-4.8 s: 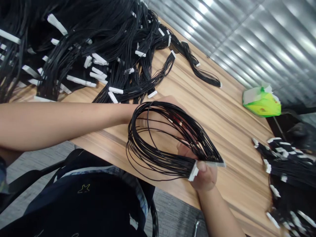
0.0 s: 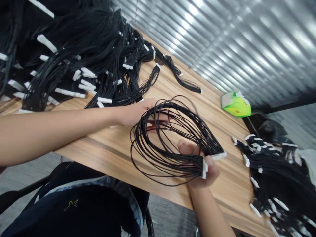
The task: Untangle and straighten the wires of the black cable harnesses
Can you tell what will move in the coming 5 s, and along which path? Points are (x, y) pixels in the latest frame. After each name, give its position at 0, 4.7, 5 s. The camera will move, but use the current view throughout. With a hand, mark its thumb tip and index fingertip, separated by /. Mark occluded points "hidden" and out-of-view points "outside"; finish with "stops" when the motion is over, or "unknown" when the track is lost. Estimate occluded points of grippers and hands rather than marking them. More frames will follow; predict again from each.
black cable harness with white connectors: (175, 142) (196, 121) (195, 121)
left hand: (174, 124)/(159, 122) (182, 148)/(181, 148) (183, 145)/(178, 147)
right hand: (209, 155)/(198, 168) (191, 152)/(184, 143) (191, 152)/(181, 149)

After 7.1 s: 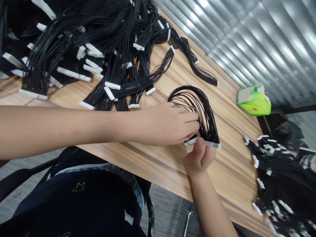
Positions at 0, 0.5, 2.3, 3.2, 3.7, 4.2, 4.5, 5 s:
black cable harness with white connectors: (198, 113) (194, 120) (167, 136) (179, 130) (201, 121) (212, 118) (212, 118) (214, 118)
left hand: (189, 134)/(187, 130) (187, 124)/(173, 111) unknown
right hand: (197, 139)/(185, 132) (209, 139)/(196, 141) (199, 150)/(194, 162) (209, 151)/(201, 162) (220, 151)/(205, 157) (206, 151)/(192, 145) (207, 150)/(192, 144) (207, 149)/(195, 144)

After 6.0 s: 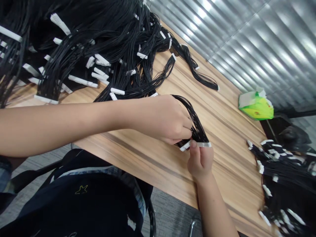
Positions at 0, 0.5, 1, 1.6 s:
black cable harness with white connectors: (193, 122) (189, 125) (175, 141) (177, 146)
left hand: (181, 134)/(174, 136) (188, 86)/(174, 89) (182, 107)/(166, 104) (182, 108)/(176, 107)

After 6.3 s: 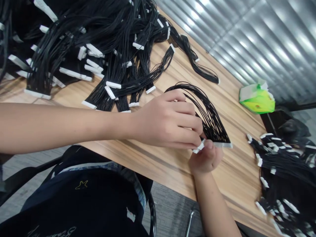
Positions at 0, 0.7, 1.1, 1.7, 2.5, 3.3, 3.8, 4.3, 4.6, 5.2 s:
black cable harness with white connectors: (202, 115) (200, 115) (196, 115) (190, 121) (174, 142) (171, 142) (170, 140) (198, 127) (218, 118) (205, 116)
left hand: (200, 146)/(196, 139) (193, 136)/(188, 137) (191, 137)/(186, 139) (178, 100)/(184, 101) (186, 122)/(187, 128) (184, 130)/(191, 134) (190, 128)/(195, 127) (193, 76)/(205, 67) (203, 143)/(203, 142) (199, 139)/(195, 138)

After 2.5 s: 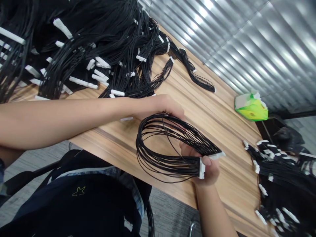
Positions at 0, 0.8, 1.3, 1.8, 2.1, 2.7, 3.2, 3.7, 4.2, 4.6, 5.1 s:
black cable harness with white connectors: (174, 147) (171, 147) (171, 145) (197, 133) (214, 125) (203, 123) (189, 125) (178, 127) (171, 137) (168, 148) (167, 148)
left hand: (185, 129)/(186, 134) (183, 136)/(190, 140) (189, 134)/(193, 133) (191, 91)/(201, 82) (200, 148)/(201, 148) (197, 145)/(194, 144) (181, 144)/(176, 145) (188, 100)/(173, 99) (177, 105)/(184, 111) (178, 127)/(182, 131) (197, 139)/(190, 137)

